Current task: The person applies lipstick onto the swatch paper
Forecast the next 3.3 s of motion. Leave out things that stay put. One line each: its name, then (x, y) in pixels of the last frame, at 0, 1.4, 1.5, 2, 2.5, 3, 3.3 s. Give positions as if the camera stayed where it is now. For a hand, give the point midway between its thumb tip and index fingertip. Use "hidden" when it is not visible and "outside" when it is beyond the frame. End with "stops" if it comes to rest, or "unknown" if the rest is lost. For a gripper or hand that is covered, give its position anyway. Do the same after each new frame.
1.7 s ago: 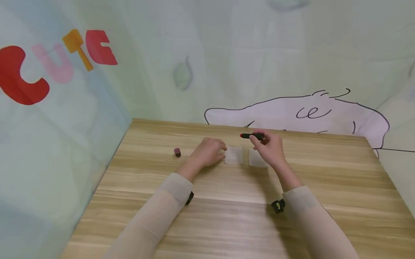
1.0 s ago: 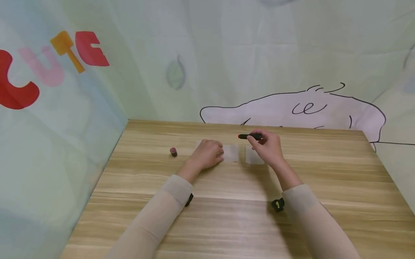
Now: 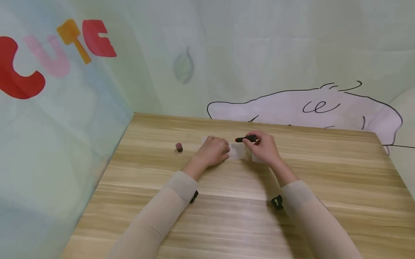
black lipstick tube: (247, 139) (242, 142) (242, 142) (242, 147) (242, 150) (252, 142) (258, 140)
left hand: (221, 154) (221, 154) (221, 154) (221, 154) (221, 154) (224, 152) (229, 150)
right hand: (236, 139) (231, 142) (230, 142) (231, 147) (231, 150) (242, 143) (248, 140)

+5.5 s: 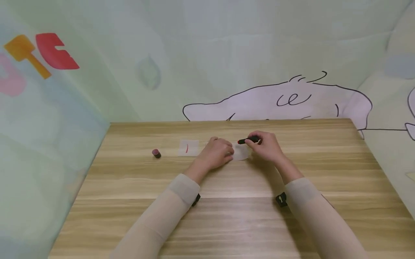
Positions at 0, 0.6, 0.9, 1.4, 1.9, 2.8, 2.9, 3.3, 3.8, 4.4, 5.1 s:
black lipstick tube: (250, 140) (246, 141) (247, 141) (246, 144) (247, 150) (252, 138) (252, 137) (249, 132) (240, 131) (232, 133) (225, 138)
right hand: (239, 140) (236, 142) (236, 142) (235, 144) (237, 150) (242, 138) (241, 137) (239, 132) (232, 131) (223, 133) (216, 138)

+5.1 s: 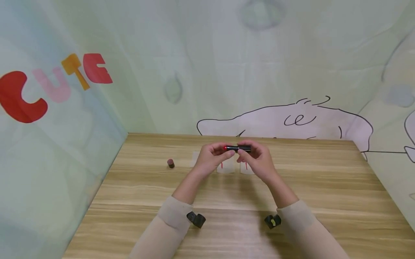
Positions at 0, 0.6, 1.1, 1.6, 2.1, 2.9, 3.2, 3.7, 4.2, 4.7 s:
black lipstick tube: (238, 148) (234, 147) (232, 147) (230, 148) (228, 150) (231, 149) stops
left hand: (225, 149) (221, 148) (219, 148) (217, 149) (214, 150) (192, 151) (181, 151) (166, 151) (163, 159) (165, 164)
right hand: (230, 148) (228, 146) (226, 148) (225, 150) stops

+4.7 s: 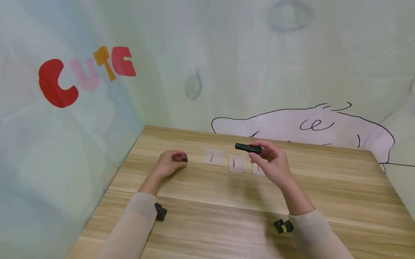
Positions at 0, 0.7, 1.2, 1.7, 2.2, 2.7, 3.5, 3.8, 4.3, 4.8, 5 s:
black lipstick tube: (248, 148) (252, 147) (257, 144) (261, 146) (254, 151) (250, 154) (248, 155) (248, 156) stops
black lipstick cap with pink top: (184, 158) (189, 152) (198, 142) (209, 145) (226, 151) (234, 154) (235, 154) (236, 155) (235, 153) (243, 154) (246, 155)
left hand: (179, 159) (185, 154) (194, 145) (204, 149) (220, 155) (228, 158) (228, 158) (230, 158) (230, 156) (237, 155) (240, 156)
right hand: (243, 150) (246, 149) (251, 146) (255, 147) (248, 151) (243, 154) (238, 156) (238, 157) (237, 158) (235, 161) (236, 163)

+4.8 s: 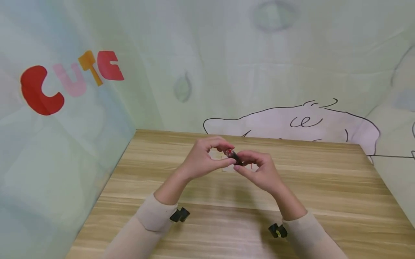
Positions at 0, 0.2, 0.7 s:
black lipstick cap with pink top: (231, 154) (235, 155) (240, 156)

